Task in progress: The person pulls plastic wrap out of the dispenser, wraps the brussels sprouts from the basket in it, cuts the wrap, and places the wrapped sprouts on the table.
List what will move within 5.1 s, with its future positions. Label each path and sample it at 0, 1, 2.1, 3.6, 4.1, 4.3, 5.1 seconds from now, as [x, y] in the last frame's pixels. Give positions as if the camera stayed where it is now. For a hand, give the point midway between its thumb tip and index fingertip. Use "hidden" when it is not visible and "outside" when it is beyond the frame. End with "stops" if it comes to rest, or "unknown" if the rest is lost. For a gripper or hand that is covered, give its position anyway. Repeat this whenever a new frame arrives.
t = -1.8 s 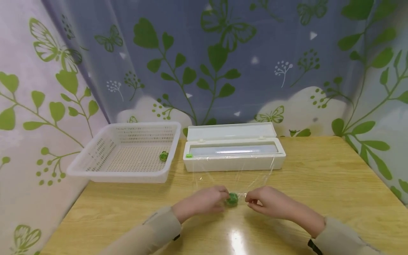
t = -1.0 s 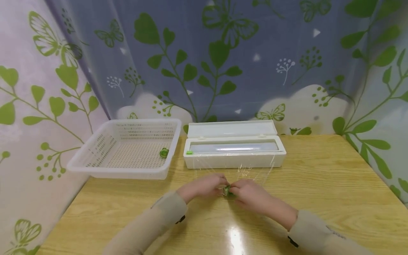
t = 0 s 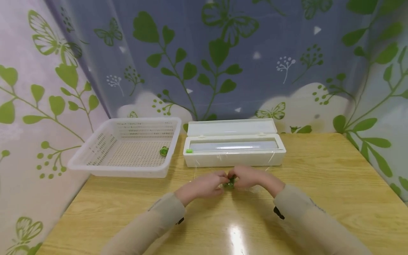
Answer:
clear plastic wrap sheet: [232, 175] [233, 175] [228, 175] [228, 175] [226, 176] [226, 177] [215, 177]
left hand: [226, 184] [225, 176] [200, 179] [196, 173] [196, 147] stops
right hand: [231, 180] [243, 176] [250, 178] [258, 177] [256, 174] [254, 174] [216, 155]

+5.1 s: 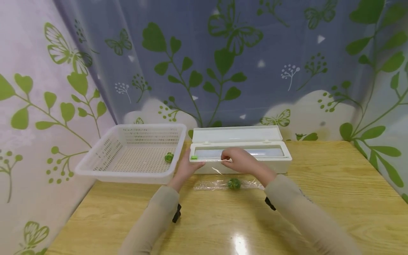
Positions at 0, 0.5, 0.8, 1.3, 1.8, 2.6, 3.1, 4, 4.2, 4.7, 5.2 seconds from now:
green sliding cutter tab: [194, 157] [194, 157] [193, 158] [193, 158] hidden hidden hidden hidden [212, 159] stops
right hand: [221, 161] [198, 155] [193, 157] [193, 157] [195, 158] [200, 158] [203, 158] [208, 157] [209, 157] stops

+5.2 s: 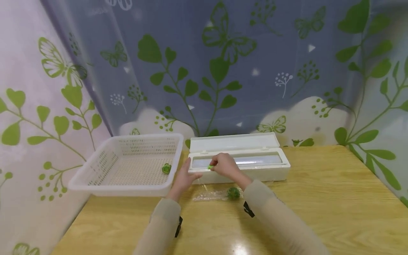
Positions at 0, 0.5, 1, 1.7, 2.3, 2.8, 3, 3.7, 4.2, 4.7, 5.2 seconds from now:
clear plastic wrap sheet: [226, 193] [226, 193] [226, 193] [226, 193] [226, 193] [226, 193] [226, 193] [226, 193] [226, 193] [226, 193] [244, 185]
green sliding cutter tab: [211, 167] [226, 166] [234, 165] [241, 164] [262, 162] [265, 163] [277, 162] [284, 161] stops
right hand: [210, 166] [225, 165] [232, 164] [240, 163] [259, 162] [263, 162] [273, 161] [281, 160] [282, 161] [282, 161] [267, 165]

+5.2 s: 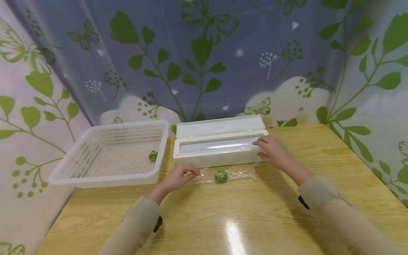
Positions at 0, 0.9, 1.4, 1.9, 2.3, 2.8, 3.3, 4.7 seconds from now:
green brussels sprout: [221, 176] [220, 177] [219, 177] [219, 176] [219, 177] [221, 178] [219, 179] [223, 159]
clear plastic wrap sheet: [222, 175] [221, 175] [220, 176] [220, 176] [220, 177] [221, 178] [219, 179] [224, 166]
left hand: [199, 173] [190, 177] [189, 181] [189, 178] [191, 177] [190, 179] [192, 176] [208, 167]
right hand: [253, 148] [249, 163] [250, 176] [247, 174] [245, 175] [250, 175] [237, 170] [223, 157]

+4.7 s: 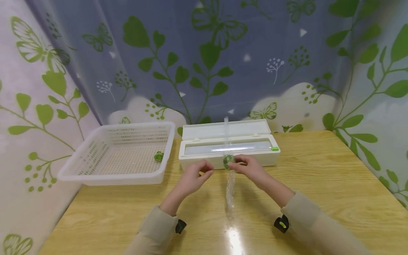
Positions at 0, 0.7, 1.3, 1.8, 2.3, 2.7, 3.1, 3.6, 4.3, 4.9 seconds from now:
green brussels sprout: [228, 161] [228, 176] [226, 189] [227, 194] [226, 197] [225, 197] [227, 198] [225, 197] [228, 197] [226, 188]
clear plastic wrap sheet: [229, 169] [228, 181] [225, 187] [226, 190] [225, 187] [226, 187] [229, 191] [228, 188] [229, 189] [228, 184]
left hand: [214, 169] [226, 181] [223, 189] [223, 193] [225, 194] [223, 192] [226, 191] [227, 190] [224, 192] [224, 185]
right hand: [228, 159] [229, 174] [227, 188] [229, 192] [226, 195] [225, 195] [228, 193] [228, 193] [226, 187] [225, 184]

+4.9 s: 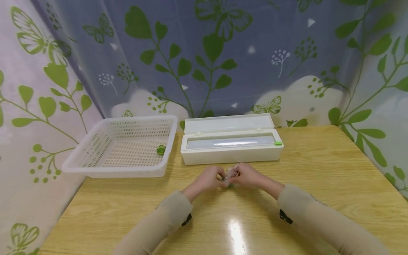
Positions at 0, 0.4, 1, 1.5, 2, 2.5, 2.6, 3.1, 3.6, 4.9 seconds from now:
green brussels sprout: [228, 183] [227, 184] [227, 180] [226, 180] [228, 181] [228, 183] [228, 183] [226, 183] [227, 172] [228, 175]
clear plastic wrap sheet: [229, 179] [230, 181] [230, 179] [229, 180] [232, 183] [232, 184] [232, 184] [231, 188] [229, 180] [230, 178]
left hand: [226, 180] [225, 178] [226, 175] [224, 173] [225, 176] [225, 176] [225, 177] [224, 176] [224, 172] [226, 170]
right hand: [227, 179] [229, 178] [228, 173] [227, 173] [229, 173] [230, 173] [230, 171] [227, 176] stops

